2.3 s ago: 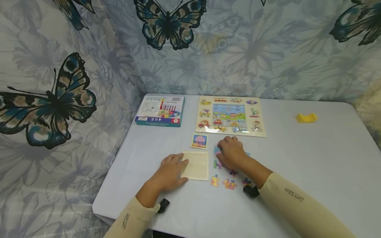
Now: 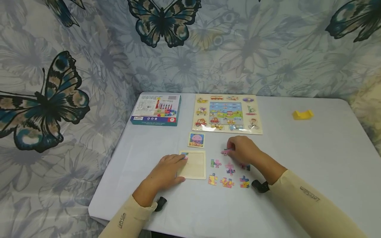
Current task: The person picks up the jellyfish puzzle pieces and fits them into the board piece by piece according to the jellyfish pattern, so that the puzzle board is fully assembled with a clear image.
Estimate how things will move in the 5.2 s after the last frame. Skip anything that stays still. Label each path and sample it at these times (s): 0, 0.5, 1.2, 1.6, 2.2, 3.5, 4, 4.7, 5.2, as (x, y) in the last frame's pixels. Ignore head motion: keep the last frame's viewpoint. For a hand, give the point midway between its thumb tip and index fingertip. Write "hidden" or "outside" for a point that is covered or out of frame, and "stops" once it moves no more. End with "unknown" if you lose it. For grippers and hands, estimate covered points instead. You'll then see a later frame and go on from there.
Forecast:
pink jellyfish head puzzle piece: (226, 152) (191, 155) stops
blue corner puzzle piece: (243, 154) (243, 154) (243, 154) (240, 151) (242, 152) (200, 156) stops
green and pink edge puzzle piece: (215, 163) (215, 163) (215, 163) (215, 163) (215, 163) (215, 163) (215, 163) (206, 158) (184, 163)
left hand: (191, 170) (191, 169) (192, 168) (193, 172) (193, 174) (201, 169) (196, 171) (182, 179) (185, 173)
right hand: (232, 153) (198, 155) (205, 151) (239, 155) (245, 155) (204, 151) (220, 158) (213, 158) (191, 161)

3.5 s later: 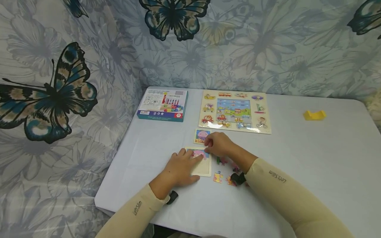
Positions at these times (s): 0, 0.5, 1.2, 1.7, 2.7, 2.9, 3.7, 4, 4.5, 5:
green and pink edge puzzle piece: (221, 161) (221, 161) (212, 156) (189, 160) (190, 159) (190, 159) hidden hidden hidden hidden
pink tentacle center puzzle piece: (236, 169) (236, 169) (236, 169) hidden hidden hidden (237, 167) (237, 166) (212, 158) (195, 160)
left hand: (207, 167) (202, 168) (187, 176) (190, 171) (192, 168) (193, 166) (197, 169) stops
right hand: (210, 149) (227, 157) (219, 157) (196, 158) (197, 157) (198, 157) (242, 170) (241, 168) (217, 156) (200, 157)

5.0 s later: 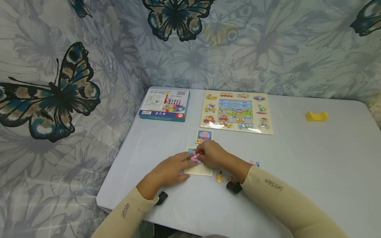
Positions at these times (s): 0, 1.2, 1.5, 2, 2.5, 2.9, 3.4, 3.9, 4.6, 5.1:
pink and blue edge puzzle piece: (255, 164) hidden hidden (253, 166) (234, 159) (206, 160) stops
yellow corner puzzle piece: (220, 177) (220, 177) (220, 177) (220, 177) (220, 177) (220, 177) (220, 177) (220, 177) (218, 177) (194, 164)
left hand: (198, 171) (199, 169) (198, 168) (201, 168) (203, 169) (203, 167) (204, 168) (203, 168) (188, 176) (188, 178)
right hand: (202, 157) (203, 154) (209, 154) (256, 165) (239, 160) (210, 160) (213, 157) (219, 165) (223, 179) (199, 164)

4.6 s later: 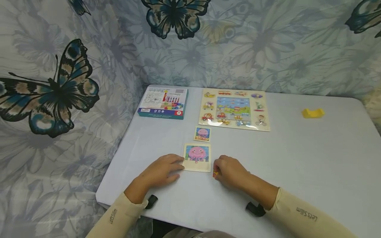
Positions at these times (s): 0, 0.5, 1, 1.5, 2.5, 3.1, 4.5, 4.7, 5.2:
yellow corner puzzle piece: (216, 174) (192, 161) (189, 164) (190, 163) (189, 165) hidden hidden hidden hidden
orange and pink edge puzzle piece: hidden hidden hidden hidden (223, 174) (195, 164) (199, 165) stops
blue and yellow corner puzzle piece: hidden hidden hidden hidden hidden hidden (249, 178) (244, 176) (207, 162)
left hand: (186, 173) (186, 174) (189, 173) (190, 172) (191, 171) (193, 169) (209, 161) stops
right hand: (221, 175) (198, 160) (195, 159) (197, 157) (228, 173) (200, 161) (255, 180) (249, 178) (215, 163)

